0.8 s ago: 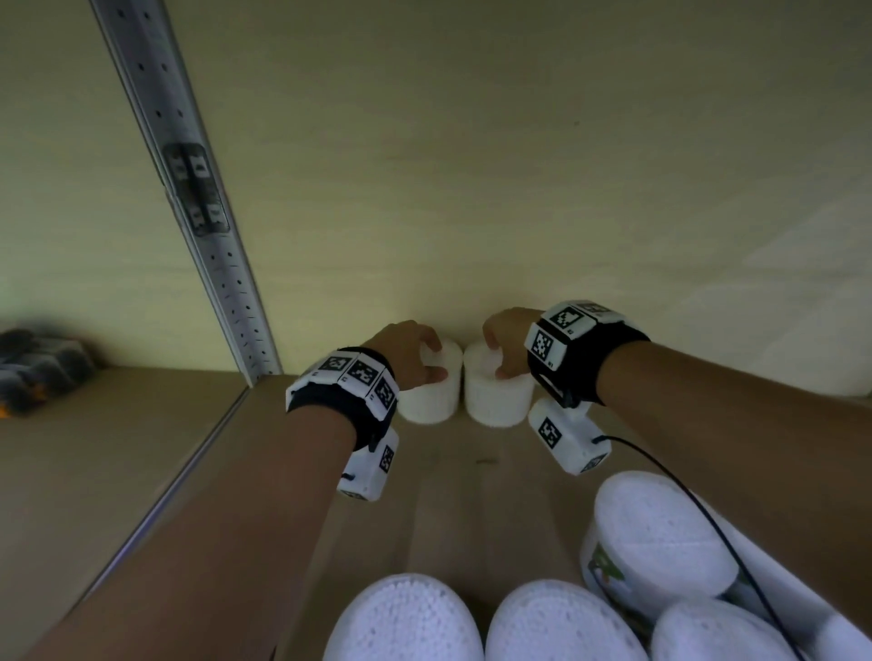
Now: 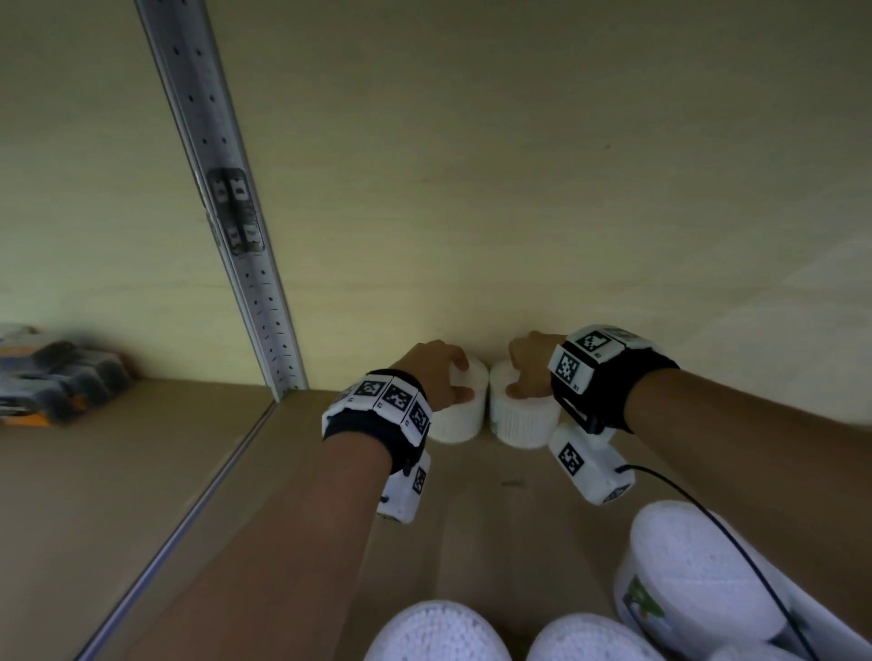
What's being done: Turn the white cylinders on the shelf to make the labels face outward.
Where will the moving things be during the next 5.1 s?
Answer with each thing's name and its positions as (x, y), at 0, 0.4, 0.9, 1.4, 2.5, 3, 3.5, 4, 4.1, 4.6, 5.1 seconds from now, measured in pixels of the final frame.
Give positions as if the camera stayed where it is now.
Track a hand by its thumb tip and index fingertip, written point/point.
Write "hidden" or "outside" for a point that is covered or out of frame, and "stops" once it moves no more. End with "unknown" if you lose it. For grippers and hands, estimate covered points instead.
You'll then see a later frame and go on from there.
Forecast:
left hand: (472, 390)/(462, 362) (472, 390)/(464, 364) (471, 391)/(464, 366) (470, 391)/(463, 365) (463, 393)/(467, 369) (470, 374)/(456, 354) (436, 380)/(470, 369) (479, 375)/(459, 363) (480, 377)/(460, 364) (443, 385)/(472, 371) (478, 379)/(451, 363)
right hand: (507, 374)/(516, 361) (537, 391)/(512, 366) (501, 396)/(530, 373) (535, 380)/(520, 355) (534, 387)/(528, 362) (531, 369)/(527, 357) (532, 381)/(529, 365) (538, 388)/(531, 369) (541, 379)/(531, 365) stops

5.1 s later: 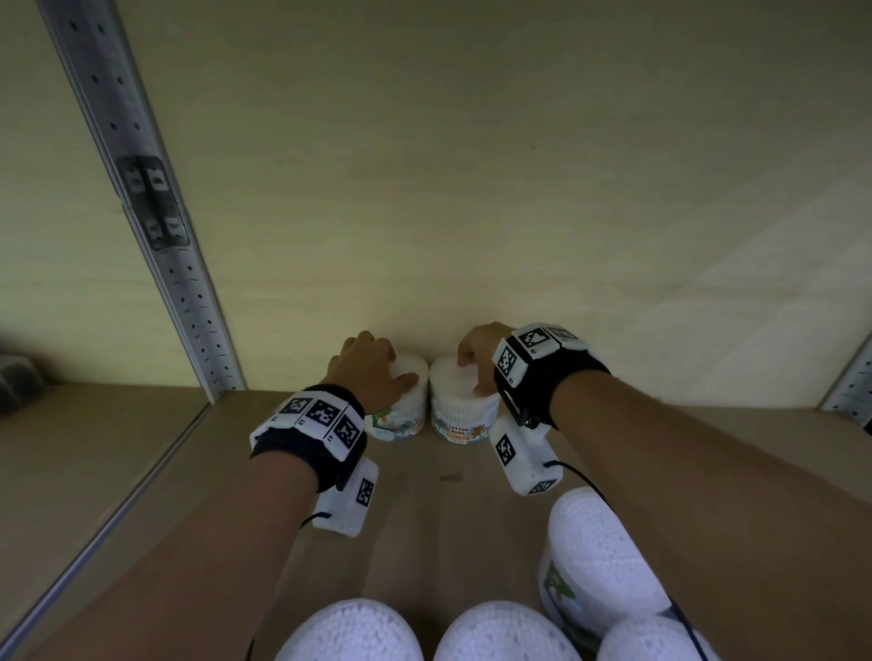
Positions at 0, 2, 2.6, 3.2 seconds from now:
white cylindrical tub with label: (398, 402) (369, 535) (366, 568) (518, 606)
white cylindrical tub with label: (463, 401) (477, 535) (485, 556) (644, 618)
left hand: (417, 375)/(392, 359) (372, 551)/(406, 492) (385, 566)/(409, 512) (542, 601)/(520, 514)
right hand: (474, 377)/(467, 360) (495, 504)/(490, 487) (509, 569)/(480, 498) (653, 625)/(628, 547)

